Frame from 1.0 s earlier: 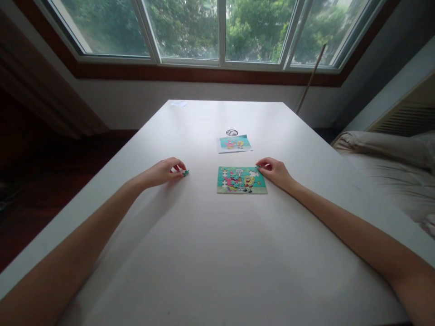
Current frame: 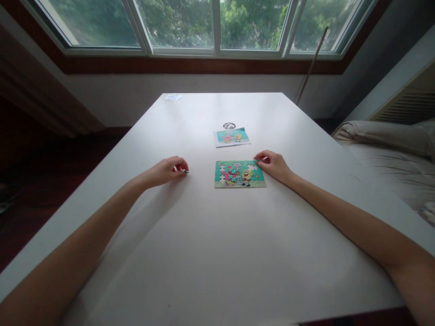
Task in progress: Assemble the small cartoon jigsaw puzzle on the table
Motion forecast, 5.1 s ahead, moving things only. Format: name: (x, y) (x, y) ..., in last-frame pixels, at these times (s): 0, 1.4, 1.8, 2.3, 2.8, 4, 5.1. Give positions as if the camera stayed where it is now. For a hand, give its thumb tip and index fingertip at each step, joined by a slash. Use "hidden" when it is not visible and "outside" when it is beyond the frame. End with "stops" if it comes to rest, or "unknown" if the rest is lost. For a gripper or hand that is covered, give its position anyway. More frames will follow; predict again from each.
small teal jigsaw piece: (187, 171) (222, 174) stops
left hand: (186, 173)/(185, 173) (223, 174)/(223, 174) stops

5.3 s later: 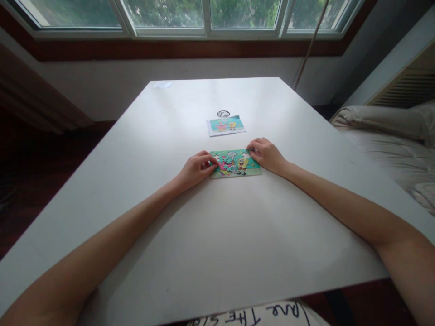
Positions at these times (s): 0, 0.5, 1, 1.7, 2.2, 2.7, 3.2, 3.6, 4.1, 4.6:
left hand: (216, 166)/(218, 167) (216, 166)/(218, 167) (221, 170)/(226, 165) (223, 173)/(223, 171) (215, 161)/(218, 158) stops

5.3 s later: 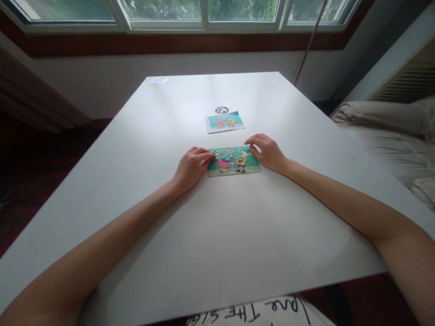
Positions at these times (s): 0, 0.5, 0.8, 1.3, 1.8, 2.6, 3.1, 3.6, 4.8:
left hand: (210, 158)/(216, 158) (219, 164)/(222, 166) (222, 169)/(227, 161) stops

